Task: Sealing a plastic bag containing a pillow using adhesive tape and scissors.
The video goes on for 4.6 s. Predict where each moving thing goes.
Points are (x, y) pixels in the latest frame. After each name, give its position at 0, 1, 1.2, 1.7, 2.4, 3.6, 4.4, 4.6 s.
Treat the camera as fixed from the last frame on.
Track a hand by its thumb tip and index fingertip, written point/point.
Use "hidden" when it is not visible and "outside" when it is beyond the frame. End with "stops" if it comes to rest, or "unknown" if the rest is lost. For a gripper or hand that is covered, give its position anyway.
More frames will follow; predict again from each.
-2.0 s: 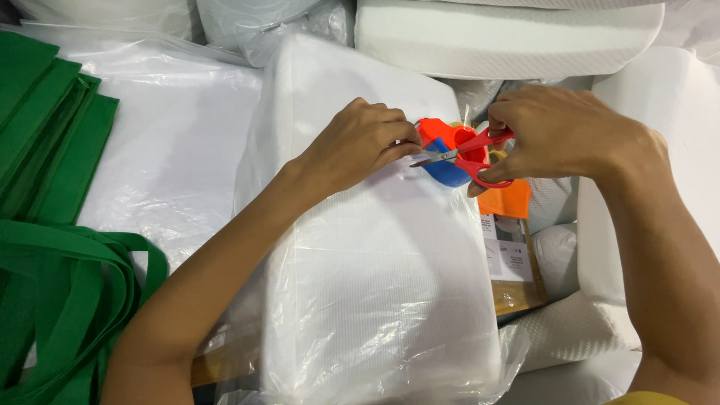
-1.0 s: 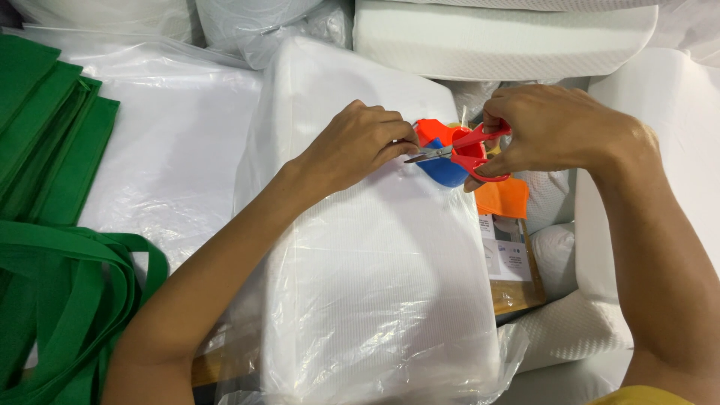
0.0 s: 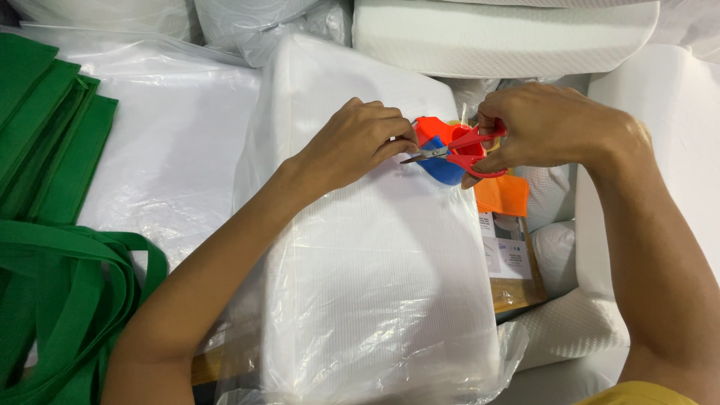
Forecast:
red-handled scissors: (456, 151) (456, 149) (456, 150) (453, 146) (445, 141) (451, 141) (462, 133) (464, 131)
left hand: (416, 147)/(410, 149) (416, 145)/(408, 150) (413, 144)/(406, 151) (416, 143)/(408, 149) (408, 135)/(400, 140) (394, 128)/(391, 138) (421, 145)/(413, 173) (420, 171)/(425, 177)
right hand: (473, 174)/(505, 152) (484, 157)/(504, 150) (473, 178)/(504, 146) (462, 188)/(485, 129) (458, 182)/(484, 117) (466, 187)/(489, 120) (476, 182)/(496, 120) (470, 186)/(494, 120)

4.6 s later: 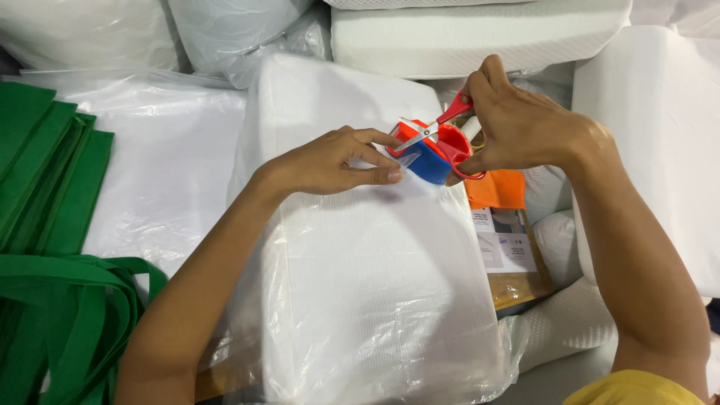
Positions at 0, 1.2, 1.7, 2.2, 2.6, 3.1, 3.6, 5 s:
red-handled scissors: (438, 133) (402, 253) stops
strip of clear tape: (406, 161) (418, 151) (419, 159) (420, 168) (422, 120) (416, 116) (416, 117) hidden
left hand: (397, 176)/(406, 181) (413, 144)/(405, 143) (415, 154)/(418, 141) (405, 166)/(412, 150) (388, 121)/(381, 112) (390, 122)/(382, 111) (392, 121)/(382, 111) (380, 158)/(381, 146)
right hand: (451, 186)/(468, 119) (425, 246)/(426, 238) (418, 175)/(419, 152) (425, 185)/(425, 187) (454, 128)/(458, 114) (442, 120)/(445, 109) (438, 127)/(440, 113) (443, 147)/(447, 139)

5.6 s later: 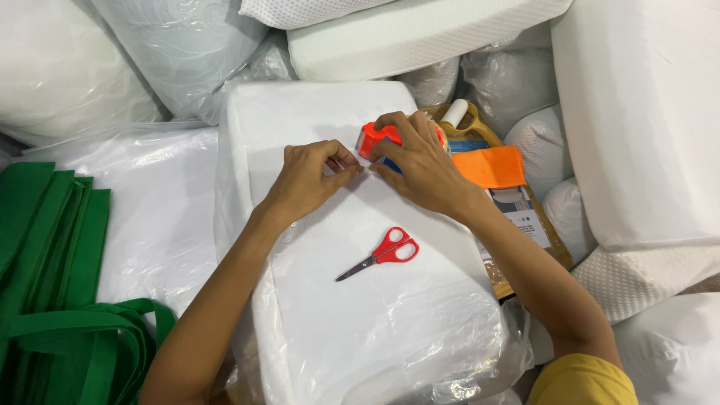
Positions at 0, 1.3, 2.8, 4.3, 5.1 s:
red-handled scissors: (381, 254) (381, 254) (381, 254) (382, 252) (404, 200)
left hand: (363, 171)/(354, 168) (368, 183)/(362, 173) (363, 164)/(361, 162) (359, 157)/(357, 155) (351, 153)/(353, 161)
right hand: (373, 166)/(377, 160) (376, 168)/(380, 165) (376, 158)/(376, 154) (408, 242)/(396, 231) (425, 209)/(429, 191)

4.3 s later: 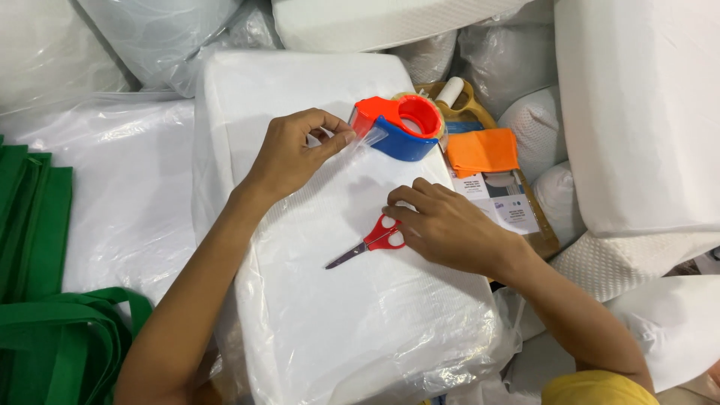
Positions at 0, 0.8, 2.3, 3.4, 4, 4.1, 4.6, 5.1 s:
red-handled scissors: (375, 240) (400, 185) (393, 128) (397, 125) (390, 131) (390, 131) stops
right hand: (402, 229)/(389, 217) (421, 195)/(426, 176) (430, 137)/(436, 101) (438, 123)/(444, 103) (426, 154)/(426, 103) (419, 164)/(426, 107) (417, 159)/(425, 109) (413, 159)/(421, 109)

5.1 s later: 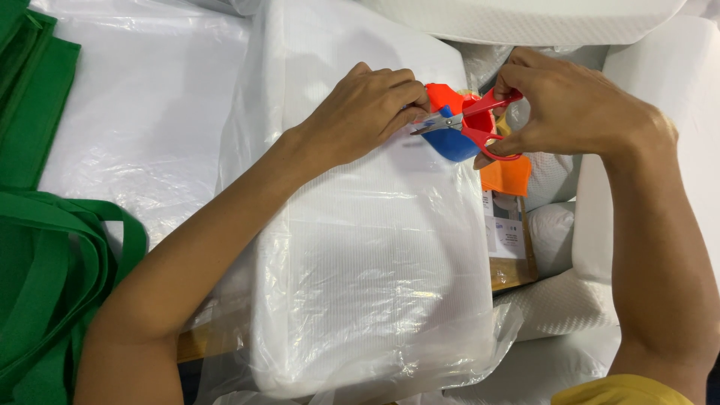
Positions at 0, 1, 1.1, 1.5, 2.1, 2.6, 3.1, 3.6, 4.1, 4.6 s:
red-handled scissors: (468, 121) (461, 120) (462, 119) (463, 120) (455, 132) (411, 214) (398, 218) stops
strip of clear tape: hidden hidden hidden hidden hidden (432, 100) (465, 140) (464, 165) (484, 130) (478, 134)
left hand: (424, 109)/(424, 114) (424, 108)/(421, 116) (423, 106)/(420, 116) (424, 107)/(422, 116) (406, 76)/(401, 85) (430, 94)/(425, 100) (464, 142)/(452, 144) (451, 158)/(445, 164) (459, 112)/(437, 112) (456, 123)/(438, 115)
right hand: (483, 158)/(502, 112) (482, 144)/(495, 105) (486, 142)/(497, 107) (491, 132)/(501, 112) (479, 150)/(491, 120) (427, 219)/(442, 211) (470, 164)/(481, 163) (469, 181)/(464, 178) (511, 152)/(520, 143) (494, 156)/(497, 147)

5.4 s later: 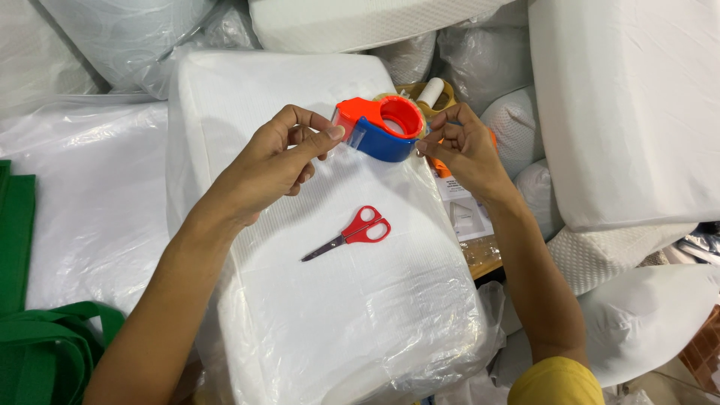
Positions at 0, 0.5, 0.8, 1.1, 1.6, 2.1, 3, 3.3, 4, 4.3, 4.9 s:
red-handled scissors: (351, 233) (351, 233) (351, 233) (351, 233) (351, 233) (351, 233) (351, 233) (351, 233) (351, 233) (351, 233) (366, 220)
left hand: (333, 134)/(330, 131) (334, 134)/(331, 131) (335, 137)/(331, 132) (331, 137)/(325, 129) (304, 146)/(309, 135) (295, 142)/(298, 126) (294, 138)/(294, 122) (302, 141)/(311, 126) (323, 156)/(321, 158) (319, 153)/(320, 152) (324, 147)/(324, 146)
right hand: (416, 146)/(430, 124) (413, 136)/(427, 126) (413, 137)/(427, 130) (412, 142)/(427, 135) (355, 135)/(356, 127) (346, 143)/(347, 137) (339, 134)/(339, 131) (334, 140)/(336, 134) (337, 156)/(332, 143) (347, 160)/(343, 141) (388, 212)/(384, 204)

